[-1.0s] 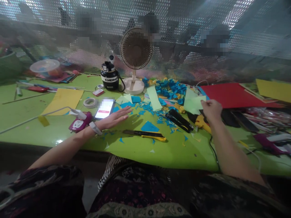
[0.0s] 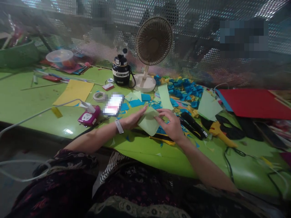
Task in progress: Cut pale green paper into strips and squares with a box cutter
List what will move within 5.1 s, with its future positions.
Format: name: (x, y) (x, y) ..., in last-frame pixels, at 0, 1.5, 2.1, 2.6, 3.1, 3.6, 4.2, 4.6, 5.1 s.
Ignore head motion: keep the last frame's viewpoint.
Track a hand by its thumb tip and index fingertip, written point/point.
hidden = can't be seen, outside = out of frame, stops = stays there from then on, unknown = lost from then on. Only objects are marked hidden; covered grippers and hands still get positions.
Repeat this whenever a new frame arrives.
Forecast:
pale green paper sheet: (150, 121) (155, 109) (155, 109) (155, 109) (155, 109) (154, 108) (153, 105) (153, 107) (153, 109)
left hand: (151, 108)/(153, 118) (153, 119)/(152, 113) (153, 117)/(152, 115) (153, 118)/(152, 116) (153, 119)/(152, 116) (152, 117)/(151, 114) (153, 120)/(152, 116) stops
right hand: (155, 117)/(157, 119) (156, 113)/(160, 118) (157, 112)/(160, 116) (158, 111)/(160, 116) (157, 112)/(161, 116) (152, 116)/(156, 119) (150, 118)/(155, 123) stops

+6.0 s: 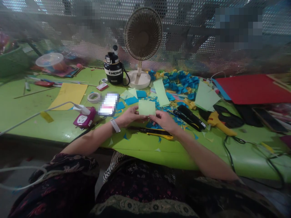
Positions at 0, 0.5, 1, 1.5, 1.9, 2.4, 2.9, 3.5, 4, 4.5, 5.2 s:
yellow and black box cutter: (155, 132) (155, 132) (155, 132) (155, 132) (155, 132) (151, 131) (171, 111) (172, 117) (170, 124) (170, 128) (170, 128)
pale green paper sheet: (147, 107) (147, 101) (150, 105) (149, 105) (147, 103) (139, 94) (142, 102) (146, 111) (147, 114) stops
left hand: (148, 117)/(146, 111) (148, 117)/(146, 109) (145, 116)/(144, 107) (145, 114)/(142, 103) (144, 111)/(140, 101) (139, 102)/(134, 96) (140, 110)/(139, 101) (140, 118)/(143, 109) (143, 117)/(146, 113) (147, 132)/(150, 117) (147, 142)/(153, 123)
right hand: (146, 116)/(151, 120) (148, 115)/(153, 119) (149, 115)/(154, 118) (147, 116)/(151, 117) (152, 113)/(155, 114) (157, 132)/(153, 128) (171, 114)/(170, 109) (173, 119)/(170, 114) (170, 124)/(166, 119) (171, 128)/(166, 124) (171, 128)/(166, 124)

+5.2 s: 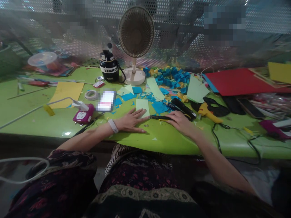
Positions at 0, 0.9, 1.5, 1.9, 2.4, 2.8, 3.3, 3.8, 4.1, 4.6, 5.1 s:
yellow and black box cutter: (165, 119) (165, 120) (165, 122) (162, 122) (161, 123) (159, 123) (157, 123) (154, 126) stops
pale green paper sheet: (143, 108) (142, 110) (143, 109) (142, 109) (142, 109) (142, 109) (142, 109) (142, 109) (142, 109) (143, 106) (149, 111)
left hand: (145, 134)/(150, 117) (147, 136)/(148, 113) (146, 136)/(148, 112) (147, 131)/(148, 108) (147, 131)/(148, 108) (147, 130)/(147, 108) (146, 129)/(148, 108) (147, 128)/(148, 108) (147, 127)/(149, 107) (147, 125)/(151, 106) (144, 119)/(143, 106)
right hand: (167, 120)/(162, 117) (167, 121)/(162, 118) (167, 124)/(162, 120) (165, 124)/(161, 120) (164, 125)/(159, 121) (163, 125)/(158, 122) (160, 125)/(155, 122) (158, 128)/(152, 125) (156, 126)/(153, 124) (146, 117)/(147, 112) (150, 108)/(152, 106)

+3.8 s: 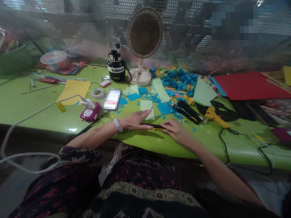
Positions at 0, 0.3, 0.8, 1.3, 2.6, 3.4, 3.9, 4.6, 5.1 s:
pale green paper sheet: (147, 110) (147, 110) (148, 107) (153, 112) (150, 112) (147, 110) (145, 107) (148, 107) (149, 107)
left hand: (151, 129)/(153, 109) (151, 127)/(154, 107) (152, 126)/(156, 107) (148, 119)/(148, 106) (147, 120)/(151, 120) (149, 109)/(148, 103) (147, 104)/(146, 104) (150, 110)/(150, 106) (150, 110)/(150, 106)
right hand: (162, 129)/(157, 126) (161, 127)/(158, 125) (151, 117)/(152, 113) (155, 109)/(157, 107) (152, 97)/(152, 94) (149, 104)/(151, 97) (153, 112)/(148, 111) (152, 107)/(158, 113) (154, 105)/(160, 104)

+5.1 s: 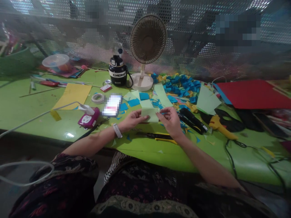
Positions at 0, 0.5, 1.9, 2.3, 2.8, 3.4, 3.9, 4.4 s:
yellow and black box cutter: (161, 137) (161, 137) (161, 137) (161, 137) (161, 137) (161, 137) (164, 138) (178, 128)
left hand: (151, 118)/(151, 113) (152, 119)/(152, 116) (151, 128)/(151, 123) (150, 126)/(149, 121) (149, 124)/(148, 120) (140, 113)/(141, 110) (143, 121)/(150, 117) (142, 121)/(150, 118)
right hand: (155, 113)/(162, 111) (155, 114)/(159, 118) (154, 115)/(157, 117) (149, 125)/(154, 126) (149, 125)/(155, 126) (151, 124)/(158, 124) (165, 140)/(167, 138) (176, 130)/(178, 129)

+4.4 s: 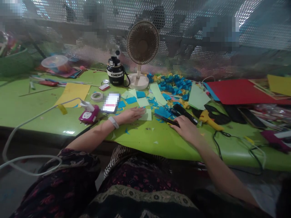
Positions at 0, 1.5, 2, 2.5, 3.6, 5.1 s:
yellow and black box cutter: (172, 122) (162, 125) (159, 124) (153, 128) (156, 130) (156, 130)
pale green paper sheet: (146, 115) hidden (146, 115) hidden (148, 106) (145, 104)
right hand: (171, 124)/(172, 124) (160, 127)/(161, 126) (156, 127)/(158, 126) (152, 128)/(154, 126) (147, 110)/(147, 102) unknown

